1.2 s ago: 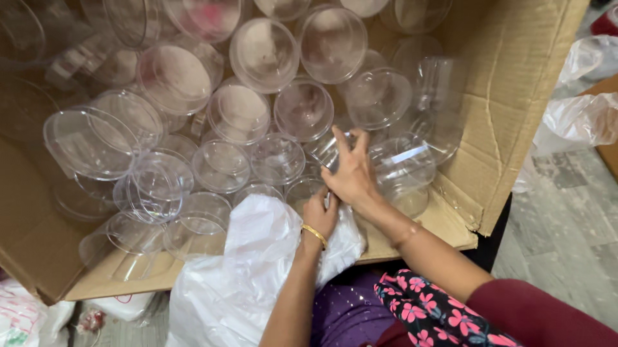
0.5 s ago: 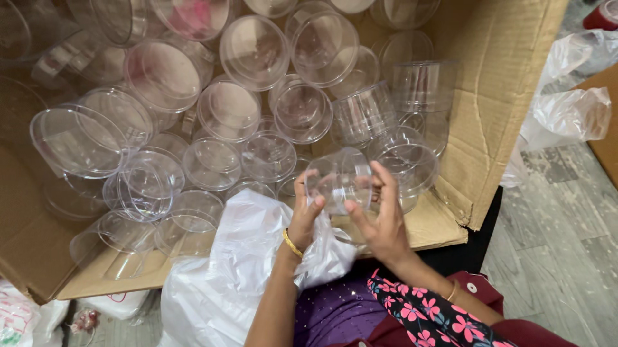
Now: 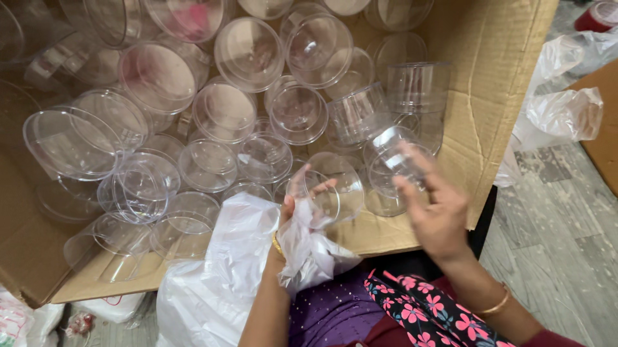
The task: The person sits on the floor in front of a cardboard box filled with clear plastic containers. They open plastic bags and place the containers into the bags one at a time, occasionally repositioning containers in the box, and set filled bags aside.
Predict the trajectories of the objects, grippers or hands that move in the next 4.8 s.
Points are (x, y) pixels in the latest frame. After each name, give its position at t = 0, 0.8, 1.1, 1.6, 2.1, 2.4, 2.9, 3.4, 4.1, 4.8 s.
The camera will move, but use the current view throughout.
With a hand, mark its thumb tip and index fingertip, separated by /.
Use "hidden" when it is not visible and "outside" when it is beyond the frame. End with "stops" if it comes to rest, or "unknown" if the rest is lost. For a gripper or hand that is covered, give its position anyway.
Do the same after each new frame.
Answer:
clear plastic container: (330, 188) (336, 208) (335, 207) (334, 208) (335, 210) (337, 211) (346, 212) (388, 233) (411, 202) (411, 202)
clear plastic lid: (398, 158) (370, 213) (372, 210) (370, 210) (368, 212) (367, 213) (372, 213) (396, 247) (400, 195) (400, 195)
thin translucent plastic bag: (311, 251) (313, 261) (312, 261) (314, 263) (310, 263) (312, 264) (315, 268) (324, 263) (357, 253) (359, 276)
left hand: (287, 197)/(308, 167) (305, 209)/(320, 174) (309, 212)/(322, 175) (312, 212)/(325, 177) (311, 212)/(327, 178) (314, 215)/(328, 181) (321, 217)/(333, 183) (332, 210)/(338, 197) (352, 190)/(350, 195) (366, 241)/(367, 243)
right hand: (395, 186)/(398, 155) (354, 252)/(354, 174) (353, 252)/(356, 172) (352, 250)/(358, 172) (351, 249)/(357, 175) (351, 250)/(355, 177) (354, 248)/(360, 175) (377, 276)/(393, 210) (392, 233)/(404, 189) (409, 233)/(397, 228)

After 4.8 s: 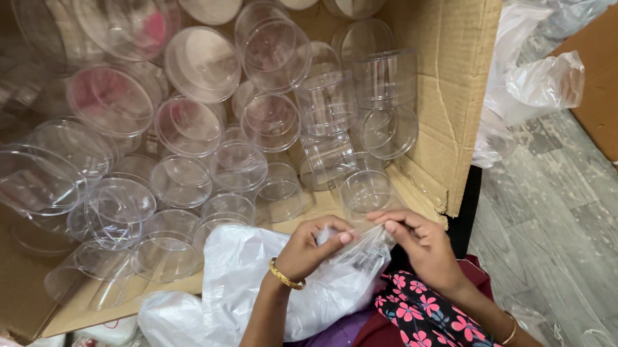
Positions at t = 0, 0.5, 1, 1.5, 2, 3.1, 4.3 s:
clear plastic container: (372, 202) (372, 202) (372, 202) (372, 202) (367, 236) hidden hidden
clear plastic lid: (366, 192) (366, 192) (366, 192) (366, 192) (366, 219) hidden hidden
thin translucent plastic bag: (348, 275) (361, 293) (365, 280) (339, 258) (373, 243) hidden hidden
bunch of white plastic bags: (243, 275) (243, 275) (243, 275) (243, 275) (243, 275) (296, 244) (303, 249)
left hand: (351, 239)/(353, 240) (335, 253)/(335, 252) (331, 240)/(329, 237) (320, 203)/(318, 207) (325, 222)/(327, 237) (315, 150)/(325, 144) (341, 172)/(346, 174)
right hand: (393, 226)/(382, 222) (430, 244)/(424, 246) (420, 232)/(405, 216) (380, 196)/(374, 189) (375, 208)/(368, 202) (523, 6)/(487, 1) (366, 164)/(357, 161)

